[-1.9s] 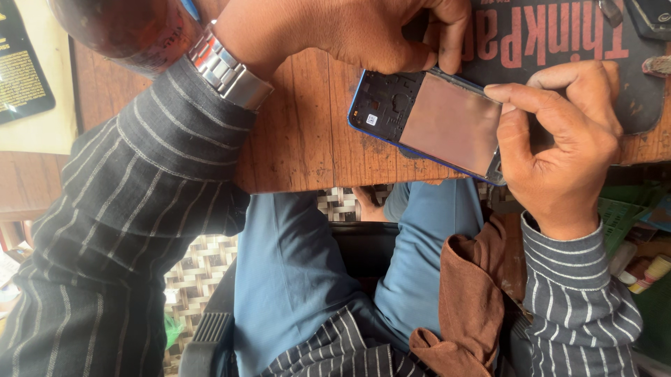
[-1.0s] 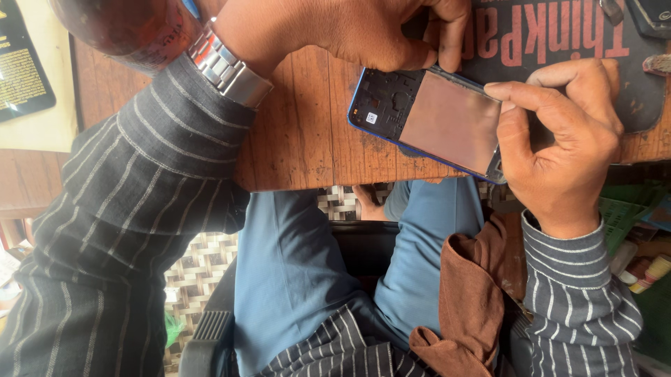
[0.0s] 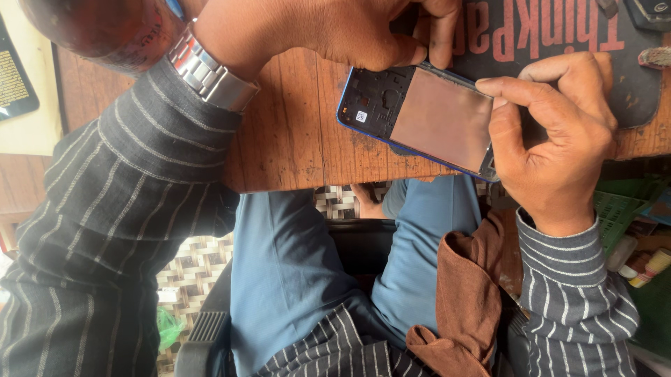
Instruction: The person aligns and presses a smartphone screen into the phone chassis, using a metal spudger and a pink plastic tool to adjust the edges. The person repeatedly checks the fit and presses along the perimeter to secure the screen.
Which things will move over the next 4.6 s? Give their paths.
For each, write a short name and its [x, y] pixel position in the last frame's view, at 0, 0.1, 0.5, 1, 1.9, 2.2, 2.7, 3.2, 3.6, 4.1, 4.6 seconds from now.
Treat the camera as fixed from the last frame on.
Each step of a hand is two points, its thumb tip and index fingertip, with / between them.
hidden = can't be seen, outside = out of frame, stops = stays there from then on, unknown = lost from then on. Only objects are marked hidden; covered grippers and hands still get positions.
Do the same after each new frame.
left hand: [424, 51]/[442, 57] [423, 49]/[439, 56] [420, 49]/[439, 57] [421, 56]/[444, 59] [422, 56]/[440, 60] [425, 60]/[442, 61] [423, 52]/[438, 55] [426, 50]/[436, 52] [423, 50]/[439, 54] [424, 54]/[441, 56] [408, 74]/[426, 69]

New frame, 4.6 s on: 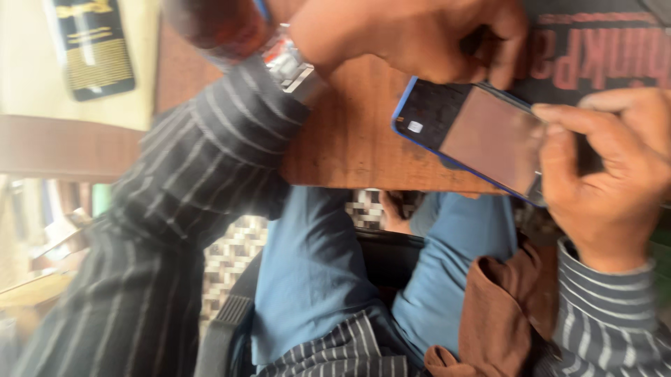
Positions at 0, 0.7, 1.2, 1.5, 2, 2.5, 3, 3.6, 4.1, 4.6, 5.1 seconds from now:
blue smartphone with open back: [476, 135] [464, 144] [466, 145] [465, 145] [480, 148] [497, 142] [494, 119] [487, 121] [484, 122] [479, 117] [470, 113]
left hand: [471, 86]/[491, 82] [476, 79]/[487, 88] [479, 86]/[488, 92] [479, 87]/[489, 92] [488, 89]/[501, 91] [521, 63]/[523, 78] [493, 67]/[515, 63] [453, 121]/[498, 77] [449, 120]/[500, 80] [445, 112]/[488, 78] [446, 115]/[472, 45]
right hand: [568, 139]/[551, 125] [558, 148]/[536, 132] [557, 146]/[540, 134] [559, 149]/[538, 135] [572, 156]/[579, 133] [512, 196]/[594, 115] [502, 172]/[588, 81] [491, 175]/[553, 91] [487, 170]/[546, 89] [479, 165]/[520, 92] [465, 160]/[511, 80]

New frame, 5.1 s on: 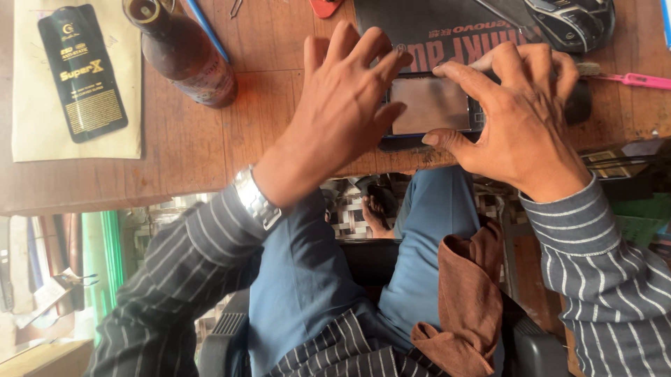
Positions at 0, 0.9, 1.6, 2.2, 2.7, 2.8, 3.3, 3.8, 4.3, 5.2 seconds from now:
left hand: [398, 111]/[403, 51] [409, 140]/[395, 77] [403, 136]/[418, 72] [403, 134]/[427, 63] [420, 139]/[420, 78] [409, 138]/[417, 79] [406, 132]/[437, 23] [397, 124]/[416, 78] [393, 123]/[431, 61] [395, 126]/[435, 66]
right hand: [421, 145]/[442, 74] [430, 151]/[455, 65] [435, 145]/[455, 68] [429, 147]/[448, 72] [432, 142]/[449, 77] [430, 143]/[450, 76] [428, 144]/[465, 44] [429, 139]/[459, 44] [429, 139]/[460, 41] [428, 137]/[464, 51]

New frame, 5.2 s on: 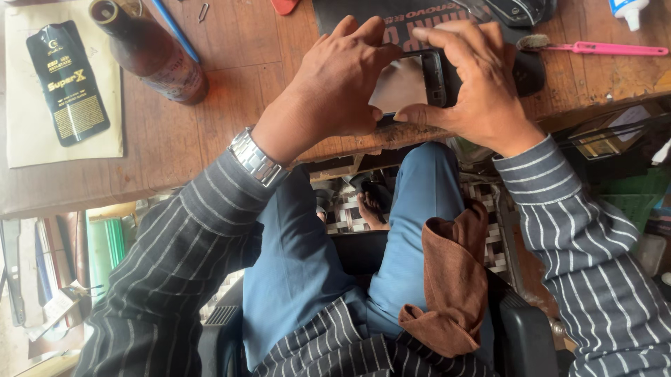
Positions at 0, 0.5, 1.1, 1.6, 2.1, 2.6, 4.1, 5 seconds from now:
left hand: [367, 115]/[398, 53] [372, 117]/[400, 50] [374, 116]/[403, 52] [376, 119]/[402, 51] [375, 119]/[402, 52] [373, 120]/[401, 53] [373, 137]/[357, 38] [372, 129]/[359, 57]
right hand: [397, 122]/[421, 35] [400, 122]/[414, 55] [407, 120]/[423, 55] [408, 120]/[423, 58] [405, 123]/[419, 60] [407, 122]/[422, 60] [401, 123]/[427, 35] [391, 124]/[411, 53]

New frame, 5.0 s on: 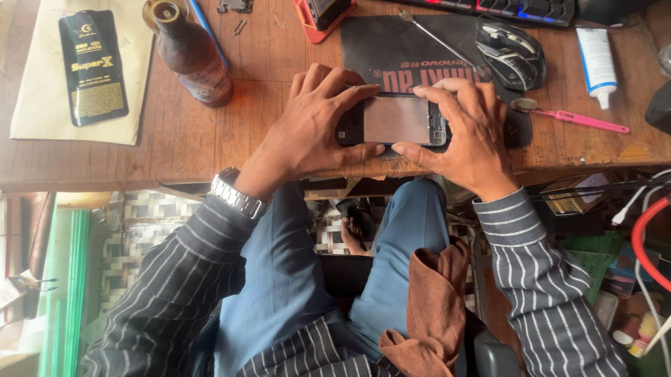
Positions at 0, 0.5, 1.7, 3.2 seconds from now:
right hand: [395, 152]/[421, 92] [394, 154]/[418, 98] [392, 156]/[416, 102] [533, 231]/[565, 214]

